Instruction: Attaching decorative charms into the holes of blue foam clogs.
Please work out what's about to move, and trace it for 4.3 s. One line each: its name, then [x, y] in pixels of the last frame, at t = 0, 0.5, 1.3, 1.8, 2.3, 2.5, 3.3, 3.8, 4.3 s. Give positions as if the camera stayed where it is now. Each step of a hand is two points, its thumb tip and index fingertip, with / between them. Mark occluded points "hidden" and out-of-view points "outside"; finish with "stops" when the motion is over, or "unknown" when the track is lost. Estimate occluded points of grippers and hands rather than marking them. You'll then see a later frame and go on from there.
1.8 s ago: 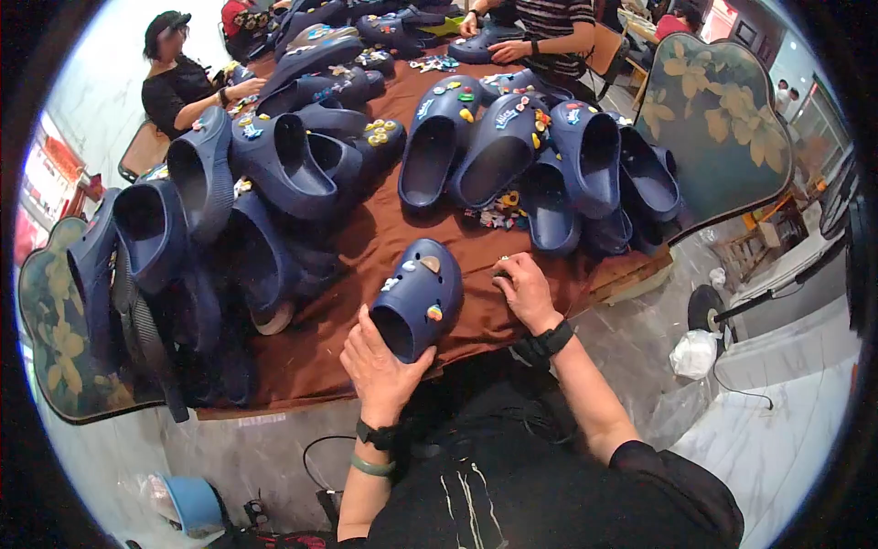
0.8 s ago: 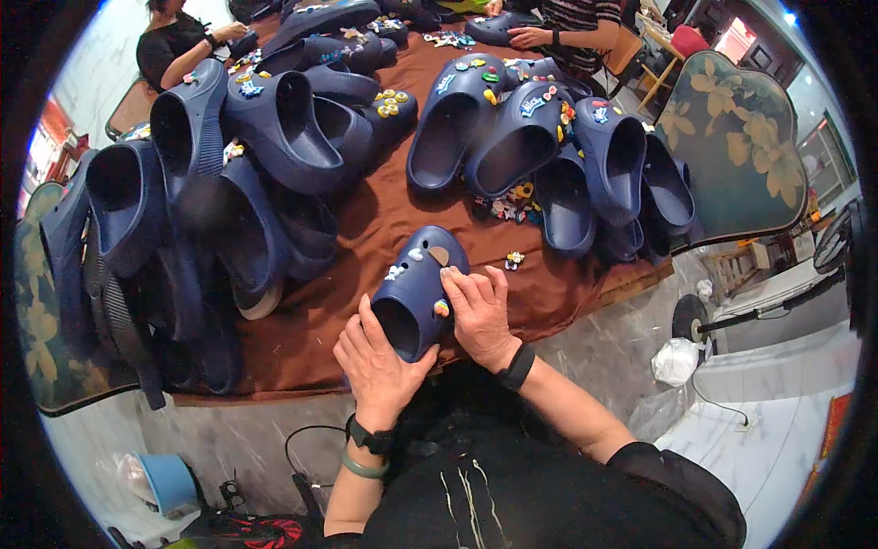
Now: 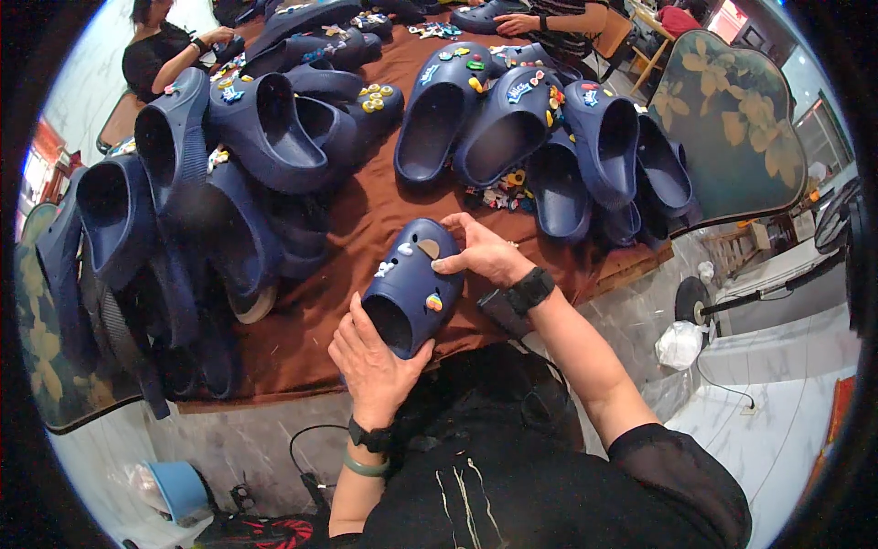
rainbow charm: [434, 302] [434, 302] [441, 303] [440, 303] [456, 305] [441, 319] [422, 306] [437, 307] [430, 313]
right hand: [433, 269]/[436, 227] [431, 267]/[439, 231] [435, 313]/[442, 303] [436, 315]/[441, 303] [449, 304]/[451, 294] [439, 326]/[438, 315] [425, 319]/[429, 286] [446, 313]/[451, 295] [505, 264]/[504, 255]

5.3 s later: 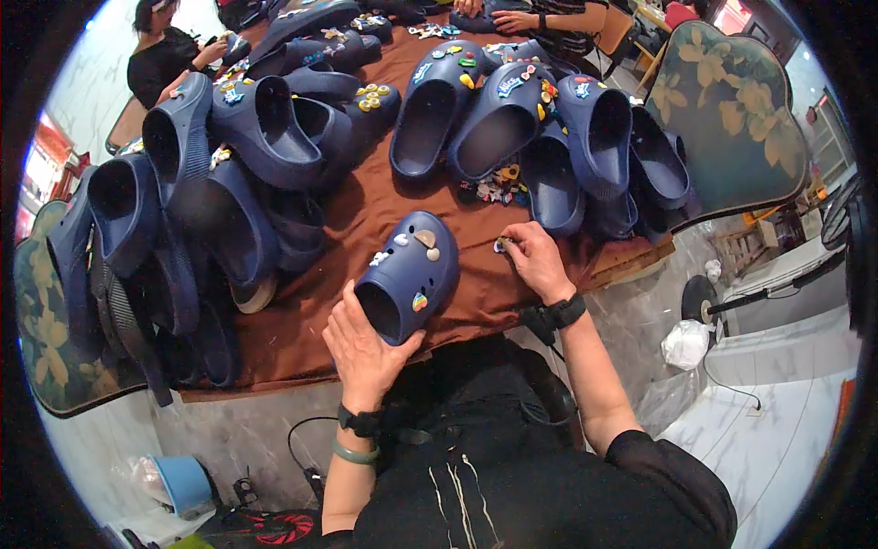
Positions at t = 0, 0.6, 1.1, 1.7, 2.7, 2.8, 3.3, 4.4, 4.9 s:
yellow and white charm: [503, 243] [444, 275] [431, 279] [429, 282] [441, 292] stops
small black and white charm: [498, 248] [498, 248] [498, 248] [498, 248] hidden hidden [500, 248] [439, 222] [427, 229]
right hand: [505, 244]/[506, 236] [447, 278]/[442, 271] [436, 284]/[447, 267] [430, 282]/[450, 234] [440, 250]/[438, 239] [442, 251]/[437, 238] [510, 258]/[509, 247] [450, 225]/[443, 215] [436, 230]/[433, 226]

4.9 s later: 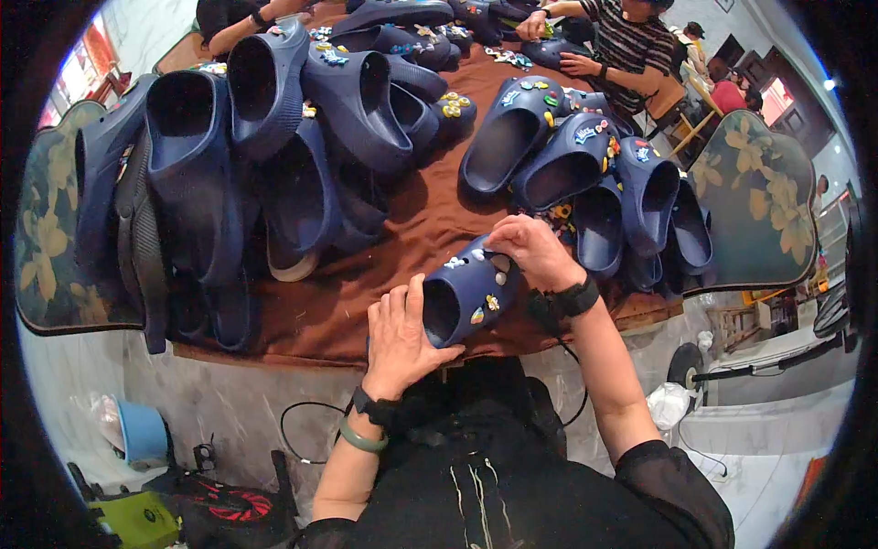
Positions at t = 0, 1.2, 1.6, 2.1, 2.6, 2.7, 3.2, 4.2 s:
navy clog with tan charm: [465, 295] [472, 300] [469, 279] [475, 301] [453, 309] [452, 313] [172, 122] hidden
left hand: [455, 349]/[423, 275] [451, 354]/[420, 282] [454, 342]/[420, 267] [457, 349]/[418, 283] [409, 313]/[399, 295] [403, 312]/[401, 301] [149, 203]/[143, 165] unknown
right hand: [493, 248]/[490, 243] [491, 261]/[490, 250] [490, 244]/[495, 242] [505, 257]/[506, 244] [526, 278]/[525, 276] [527, 279]/[527, 278] [528, 286]/[529, 283] [507, 284]/[507, 279]

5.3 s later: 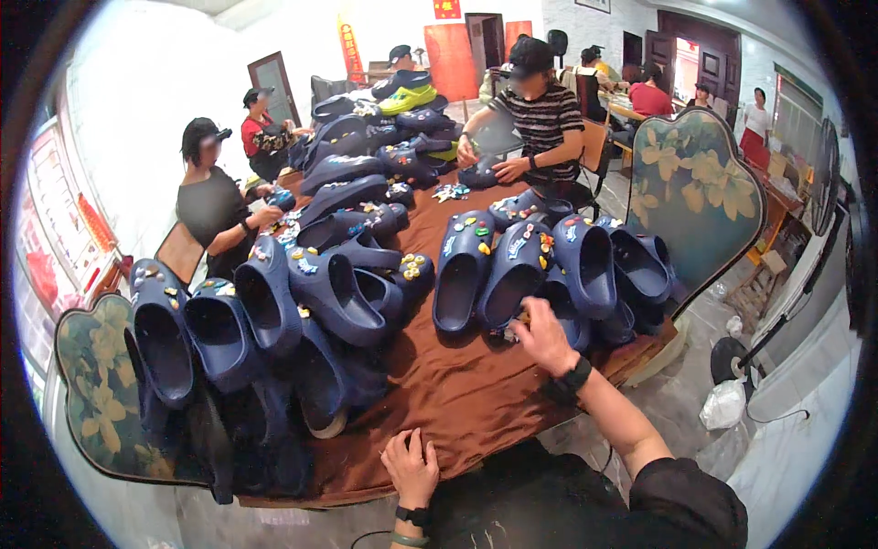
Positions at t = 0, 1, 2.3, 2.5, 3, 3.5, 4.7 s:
navy clog with blue lettering: [516, 276] [494, 345] [444, 418] [436, 423] [445, 423] [453, 420] [447, 424]
orange cartoon charm: [546, 243] [546, 243] [482, 393] [474, 397] hidden hidden hidden
left hand: [431, 445]/[417, 432] [443, 453]/[414, 430] [456, 438]/[411, 407] [457, 437]/[409, 409] [473, 434]/[426, 406] stops
right hand: [513, 328]/[524, 310] [476, 358]/[471, 357] [478, 409]/[467, 390] [473, 404]/[469, 390] [475, 384]/[485, 388] [478, 357]/[490, 365] [463, 378]/[477, 371]

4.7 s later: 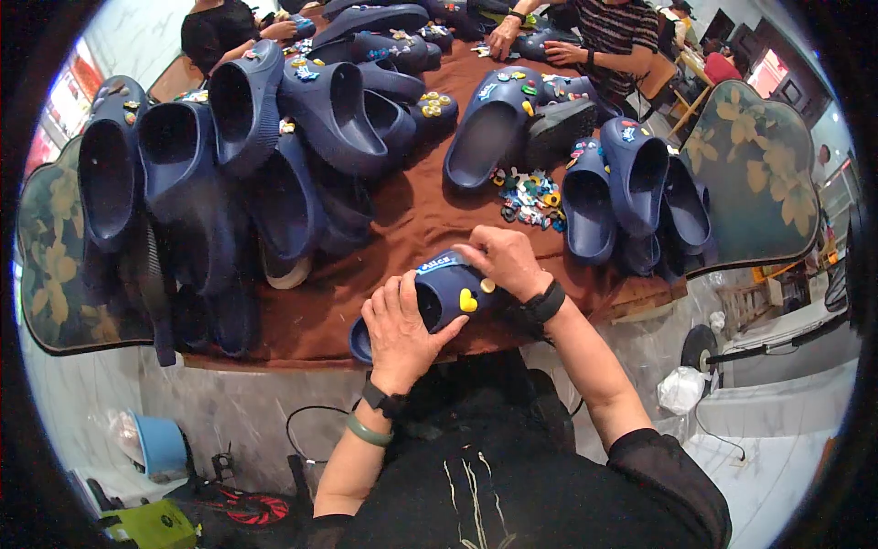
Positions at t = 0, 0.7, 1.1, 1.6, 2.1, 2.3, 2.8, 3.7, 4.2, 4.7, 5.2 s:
yellow heart charm: [468, 301] [468, 301] [468, 301] [470, 298] [475, 303] [474, 305] [480, 308] [472, 302] [488, 270] hidden hidden
right hand: [461, 249]/[478, 245] [480, 292]/[467, 267] [482, 272]/[472, 270] [472, 291]/[473, 277] [457, 301]/[472, 295] [454, 306]/[471, 301] [455, 309]/[472, 306] [472, 313]/[474, 295] [479, 284]/[484, 267] [523, 228]/[529, 220] [432, 268]/[429, 264]

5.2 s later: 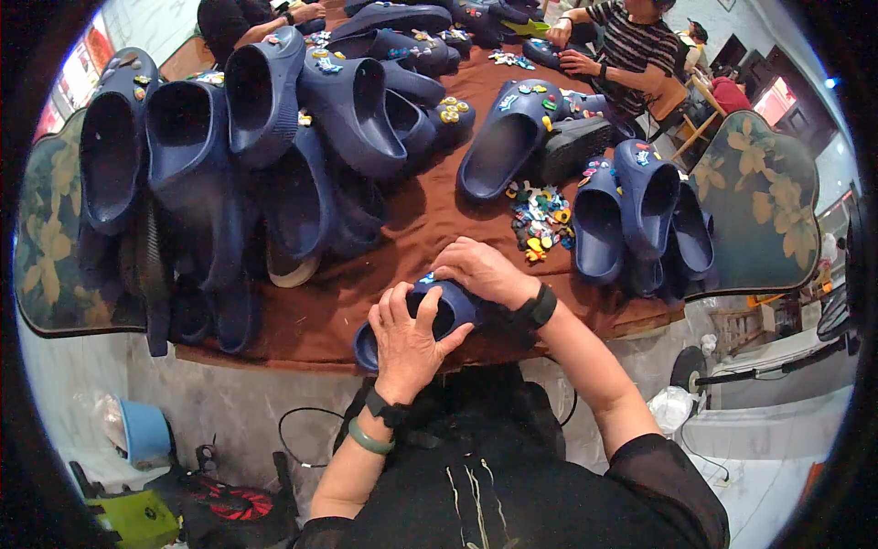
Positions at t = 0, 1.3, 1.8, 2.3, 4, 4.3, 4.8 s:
navy clog with blue lettering: [428, 313] [442, 310] [447, 309] [453, 314] stops
small yellow charm: hidden hidden hidden hidden hidden [525, 242] [502, 272]
left hand: [465, 329]/[436, 290] [464, 326]/[435, 286] [414, 333]/[400, 332] [424, 325]/[409, 301] [441, 334]/[426, 314] [431, 334]/[418, 317] [431, 334]/[417, 318]
right hand: [438, 278]/[436, 273] [626, 282]/[621, 256] unknown

